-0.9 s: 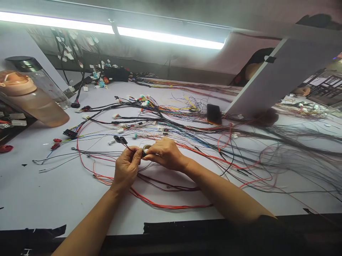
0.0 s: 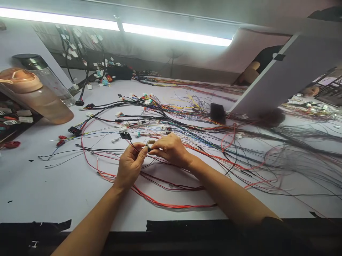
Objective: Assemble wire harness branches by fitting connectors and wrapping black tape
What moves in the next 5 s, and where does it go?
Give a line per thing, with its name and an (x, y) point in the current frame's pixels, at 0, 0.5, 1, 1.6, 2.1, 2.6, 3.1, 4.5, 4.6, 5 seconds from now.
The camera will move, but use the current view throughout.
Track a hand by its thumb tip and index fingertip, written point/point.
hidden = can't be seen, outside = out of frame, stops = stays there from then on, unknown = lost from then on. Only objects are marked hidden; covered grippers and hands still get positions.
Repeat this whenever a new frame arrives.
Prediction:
black tape roll: (151, 146) (149, 145) (148, 146) (153, 141) (149, 142) (143, 137) (141, 140) (145, 143) (145, 143) (144, 140)
red and black wire branch with two black connectors: (131, 143) (133, 144) (134, 147) (128, 141) (128, 140) (126, 138) (133, 136) (144, 140) (145, 140) (148, 141)
left hand: (147, 149)/(145, 148) (148, 151)/(145, 154) (145, 152)/(145, 156) (133, 147)/(137, 143) (126, 143)/(136, 143) (129, 141)/(134, 143) (127, 139)/(139, 139) (141, 147)/(143, 149) (142, 147)/(144, 149) (145, 150)/(143, 152)
right hand: (149, 153)/(152, 150) (150, 151)/(153, 150) (151, 150)/(147, 146) (156, 144)/(153, 142) (152, 146)/(150, 143) (146, 142)/(145, 138) (144, 145)/(146, 142) (144, 148)/(150, 144) (145, 147)/(150, 146) (147, 148)/(147, 146)

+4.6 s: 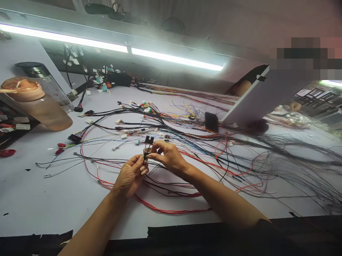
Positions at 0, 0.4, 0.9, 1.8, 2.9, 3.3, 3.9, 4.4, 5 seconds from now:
black tape roll: (148, 152) (147, 150) (144, 153) (141, 150) (148, 163) (146, 167) (147, 163) (150, 158) (145, 165)
red and black wire branch with two black connectors: (148, 149) (150, 151) (151, 150) (153, 147) (153, 152) (142, 155) (136, 158) (145, 151) (152, 150)
left hand: (146, 157)/(146, 158) (148, 159)/(145, 160) (150, 160)/(148, 158) (150, 159)/(148, 154) (145, 159)/(148, 151) (148, 155)/(146, 152) (144, 159)/(140, 154) (150, 152)/(149, 147) (160, 149)/(155, 148)
right hand: (148, 156)/(152, 154) (150, 157)/(150, 155) (150, 157)/(151, 152) (148, 152)/(149, 158) (149, 171)/(151, 174) (148, 178)/(153, 178) (151, 162)/(153, 166) (154, 155)/(149, 162) (152, 155)/(143, 166)

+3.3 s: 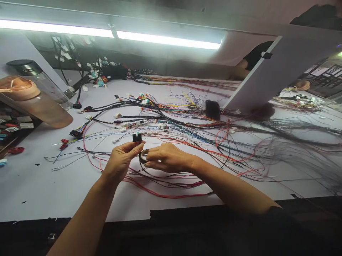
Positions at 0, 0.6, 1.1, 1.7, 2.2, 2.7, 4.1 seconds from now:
black tape roll: (144, 156) (144, 153) (146, 148) (141, 154) (137, 146) (148, 161) (151, 151)
red and black wire branch with two black connectors: (139, 146) (132, 148) (139, 141) (145, 138) (140, 129) (129, 140) (134, 148)
left hand: (144, 145)/(143, 143) (140, 148)/(136, 145) (144, 141)/(143, 136) (153, 137)/(148, 137) (145, 128)/(141, 128) (133, 136)/(131, 134) (143, 157)/(142, 154)
right hand: (146, 167)/(151, 167) (148, 151)/(150, 156) (149, 145)/(146, 151) (147, 144)/(139, 155) (131, 167)/(138, 154) (154, 166)/(154, 174) (151, 159)/(153, 156)

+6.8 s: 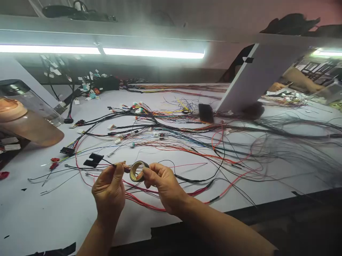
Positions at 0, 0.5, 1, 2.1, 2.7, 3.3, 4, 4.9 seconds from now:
black tape roll: (139, 171) (142, 167) (140, 165) (141, 167) (135, 184) (137, 184) (134, 178) (139, 185)
red and black wire branch with two black connectors: (110, 164) (115, 163) (116, 163) (120, 175) (116, 175) (120, 171) (114, 164) (109, 165)
left hand: (122, 166)/(119, 165) (130, 170)/(129, 170) (130, 169)/(129, 169) (135, 176)/(137, 171) (131, 175)/(136, 173) (133, 173)/(138, 172) (130, 167)/(133, 167) (119, 167)/(119, 161)
right hand: (143, 168)/(145, 177) (148, 161)/(144, 171) (137, 175)/(138, 158) (141, 171)/(133, 170) (139, 144)/(135, 142) (136, 119)/(138, 122) (146, 121)/(145, 123) unknown

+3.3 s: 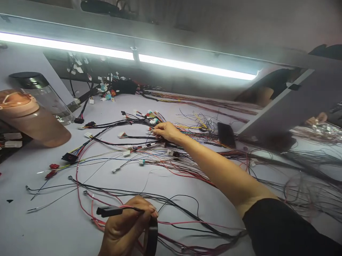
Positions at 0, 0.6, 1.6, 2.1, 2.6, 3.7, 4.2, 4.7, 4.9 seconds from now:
black tape roll: (151, 236) (147, 222) (158, 247) outside (170, 240) (158, 220) (161, 250) (173, 207) (170, 207)
red and black wire branch with two black connectors: (131, 208) (124, 197) (116, 192) (108, 245) (103, 238) (104, 237) (118, 234) (115, 233) (119, 236)
left hand: (147, 213)/(153, 215) (144, 206)/(146, 201) (127, 196)/(128, 185) (146, 222)/(145, 208) (138, 220)/(136, 208) (154, 235)/(155, 220) (161, 229)/(163, 223) (159, 227)/(158, 217) (161, 226)/(157, 224)
right hand: (152, 131)/(153, 135) (168, 141)/(165, 142) unknown

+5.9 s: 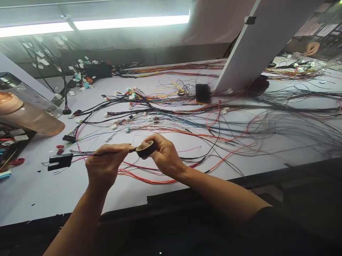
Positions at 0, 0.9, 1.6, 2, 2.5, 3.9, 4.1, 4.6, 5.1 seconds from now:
black tape roll: (146, 149) (144, 154) (147, 158) (147, 150) (150, 148) (151, 153) (152, 148) (150, 148) (140, 161)
red and black wire branch with two black connectors: (95, 154) (94, 165) (95, 160) (109, 154) (108, 166) (102, 159) (104, 154) (106, 152) (101, 149)
left hand: (129, 151)/(123, 152) (132, 151)/(132, 150) (132, 148)/(131, 150) (136, 154)/(135, 150) (140, 154)/(140, 148) (135, 148)/(134, 146) (132, 148)/(133, 144) (139, 151)/(138, 149) (143, 152)/(146, 153)
right hand: (144, 146)/(144, 146) (143, 160)/(147, 174) (145, 150)/(143, 149) (145, 146)/(146, 146) (149, 147)/(147, 145) (151, 147)/(153, 146) (149, 144)/(155, 145) (150, 149)/(148, 155) (148, 158)/(157, 187)

